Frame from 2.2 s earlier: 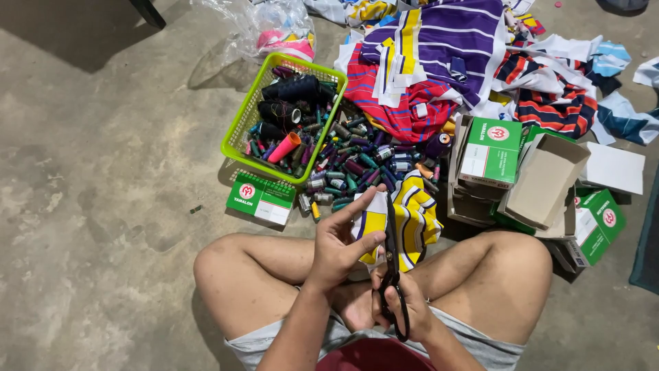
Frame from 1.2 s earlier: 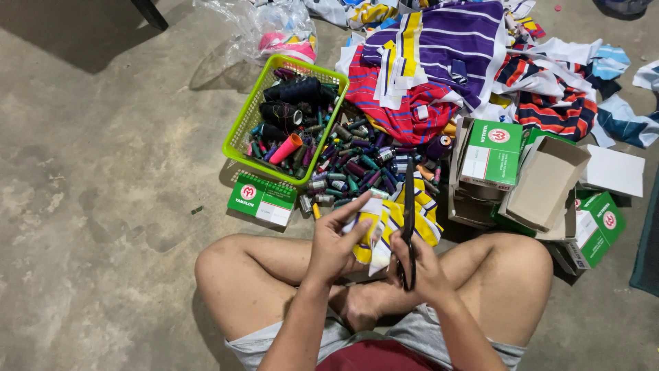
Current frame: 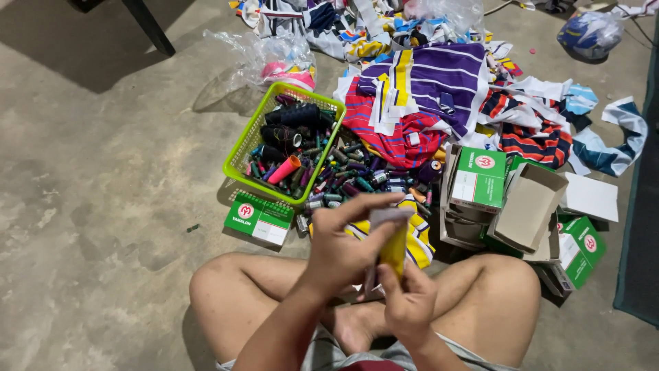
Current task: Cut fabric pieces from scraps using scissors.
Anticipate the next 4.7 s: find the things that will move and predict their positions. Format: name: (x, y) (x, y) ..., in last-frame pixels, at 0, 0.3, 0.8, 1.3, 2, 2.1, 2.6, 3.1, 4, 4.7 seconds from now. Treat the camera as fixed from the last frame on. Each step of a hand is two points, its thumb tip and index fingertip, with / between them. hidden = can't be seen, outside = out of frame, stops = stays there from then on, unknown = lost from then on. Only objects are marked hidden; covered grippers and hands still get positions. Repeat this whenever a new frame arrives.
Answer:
narrow yellow fabric strip: (389, 242) (351, 229) (358, 212) (387, 285) (403, 289) (404, 282) (393, 248) (393, 253) (402, 239) (414, 208)
left hand: (396, 221)/(401, 198) (335, 124)/(329, 107) (274, 102)/(271, 86) (370, 271)/(395, 249) (412, 283)/(436, 268) (411, 269)/(440, 262) (405, 240)/(423, 224) (372, 262)/(403, 218) (399, 256)/(402, 235) (385, 299)/(388, 293)
right hand: (384, 270)/(380, 275) (363, 327)/(366, 345) (394, 319)/(383, 314) (381, 311)/(378, 293) (381, 310)/(404, 252) (376, 296)/(404, 243) (383, 266)/(394, 253) (405, 236)/(400, 233) (414, 229)/(409, 214) (460, 173)/(456, 161)

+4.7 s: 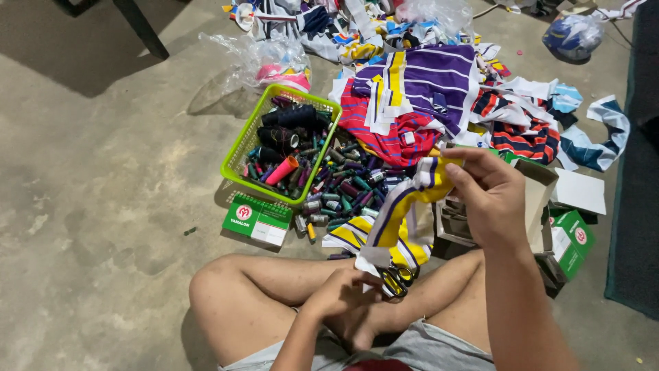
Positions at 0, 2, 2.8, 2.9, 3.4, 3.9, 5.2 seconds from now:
large yellow striped fabric piece: (386, 245) (386, 245) (386, 245) (386, 245) (378, 187) (388, 188) (379, 265)
narrow yellow fabric strip: (404, 201) (416, 227) (378, 243) (383, 201) (400, 85) stops
left hand: (379, 294)/(381, 289) (336, 237)/(340, 249) (337, 201)/(344, 214) (330, 211)/(337, 226) (330, 215)/(337, 226) (350, 215)/(348, 222) (347, 265)/(352, 262)
right hand: (448, 167)/(444, 155) (398, 227)/(392, 229) (384, 235)/(384, 227) (388, 189)/(385, 185) (397, 128)/(394, 135) (379, 238)/(386, 229) (377, 211)/(383, 205)

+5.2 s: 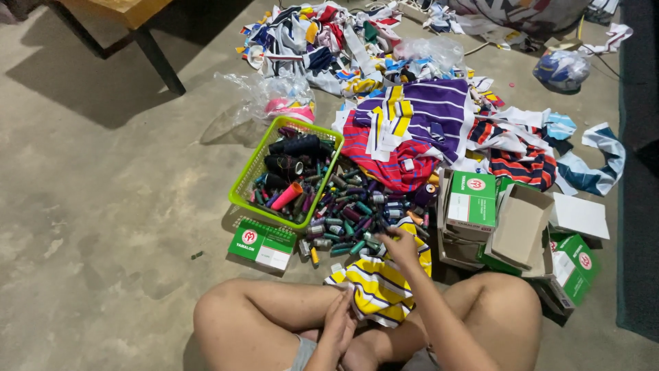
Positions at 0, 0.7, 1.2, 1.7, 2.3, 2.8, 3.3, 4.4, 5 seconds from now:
large yellow striped fabric piece: (379, 282) (388, 263) (400, 310) (430, 273) (448, 296) (462, 274) (397, 279) (423, 241) (394, 305)
left hand: (351, 289)/(356, 287) (368, 282)/(371, 283) (378, 326)/(382, 303) (379, 285)/(363, 229) (370, 288)/(377, 279) (312, 260)/(317, 250) (385, 305)/(414, 278) (319, 201)/(337, 194) (322, 232)/(320, 240)
right hand: (380, 235)/(385, 229) (392, 315)/(391, 277) (440, 304)/(424, 294) (470, 270)/(454, 251) (485, 288)/(489, 278) (572, 275)/(570, 265) (417, 303)/(417, 281) (522, 246)/(536, 253) (540, 323)/(540, 318)

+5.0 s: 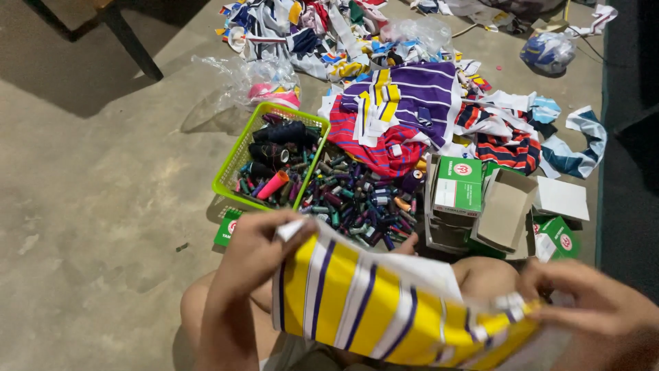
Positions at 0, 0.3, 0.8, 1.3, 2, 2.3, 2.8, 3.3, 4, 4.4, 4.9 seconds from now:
black scissors: hidden hidden hidden hidden hidden hidden hidden (384, 258) (358, 250) (365, 252) (383, 259)
large yellow striped fabric piece: (386, 304) (358, 252) (356, 265) (358, 252) (371, 274) (364, 270) (370, 281) (377, 257) (380, 253) (372, 245) (367, 241)
left hand: (311, 227)/(310, 234) (291, 175)/(266, 162) (318, 319)/(299, 319) (315, 297)/(312, 298) (325, 329)/(326, 323) (327, 327)/(328, 318) (327, 320)/(334, 316) (345, 278)/(368, 286) (348, 273)/(353, 273) (354, 276)/(357, 280) (368, 280)/(363, 296)
right hand: (530, 310)/(529, 305) (439, 194)/(446, 171) (406, 287)/(419, 271) (419, 282)/(419, 282) (389, 218)/(385, 223) (357, 186)/(367, 195) (368, 183)/(369, 187) (391, 217)/(387, 229) (410, 287)/(398, 301) (400, 281)/(392, 258) (383, 282)/(377, 276)

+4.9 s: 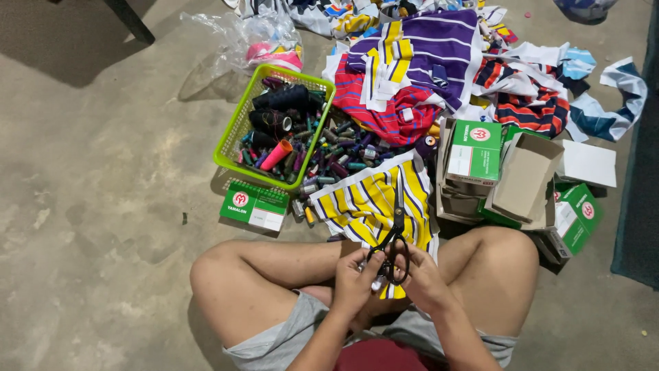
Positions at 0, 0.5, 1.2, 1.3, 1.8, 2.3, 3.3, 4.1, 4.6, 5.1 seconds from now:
black scissors: (396, 233) (401, 236) (370, 248) (373, 247) (382, 261) (410, 262) (496, 179) (440, 270) (456, 248) (569, 209)
large yellow striped fabric piece: (379, 214) (377, 216) (383, 213) (383, 212) (381, 214) (378, 217) (377, 177) (379, 204) (373, 238) (400, 229)
left hand: (380, 254)/(375, 271) (378, 259)/(368, 271) (373, 251)/(361, 263) (375, 253)/(364, 265) (384, 269)/(395, 261) (348, 245)/(358, 241) (323, 229)/(328, 219) (371, 251)/(366, 227) (354, 324)/(363, 274) (305, 226)/(311, 178)
right hand: (396, 256)/(390, 249) (391, 258)/(385, 244) (400, 264)/(389, 268) (394, 275)/(385, 268) (395, 292)/(365, 289) (401, 284)/(402, 278) (475, 199)/(483, 175) (437, 274)/(425, 277) (436, 243)/(443, 237) (524, 217)/(544, 193)

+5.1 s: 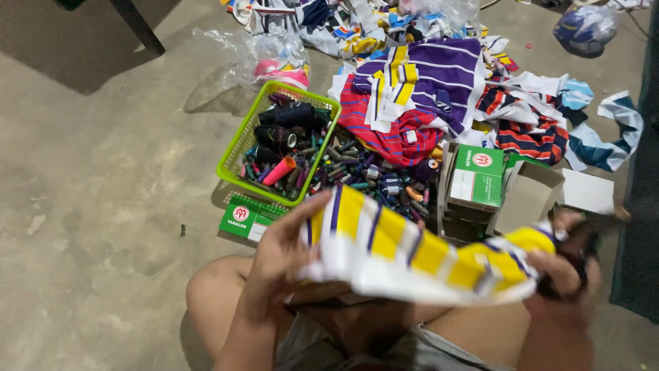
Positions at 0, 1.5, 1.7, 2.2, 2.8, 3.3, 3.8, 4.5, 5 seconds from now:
black scissors: (579, 245) (404, 316) (383, 328) (373, 328) (368, 314) (368, 312) (370, 315) (369, 317) (371, 326)
large yellow striped fabric piece: (412, 258) (408, 185) (409, 185) stops
left hand: (321, 252)/(326, 202) (361, 265)/(364, 247) (353, 264)/(356, 250) (353, 260)/(353, 244) (358, 265)/(353, 246) (360, 271)/(356, 249) (363, 275)/(357, 250) (362, 276)/(356, 251) (359, 272)/(361, 250)
right hand: (534, 250)/(554, 227) (422, 332)/(397, 344) (388, 347)/(369, 336) (382, 337)/(361, 342) (373, 321)/(356, 330) (367, 322)/(358, 326) (366, 323)/(360, 329) (362, 327)/(361, 331) (365, 334)/(364, 341)

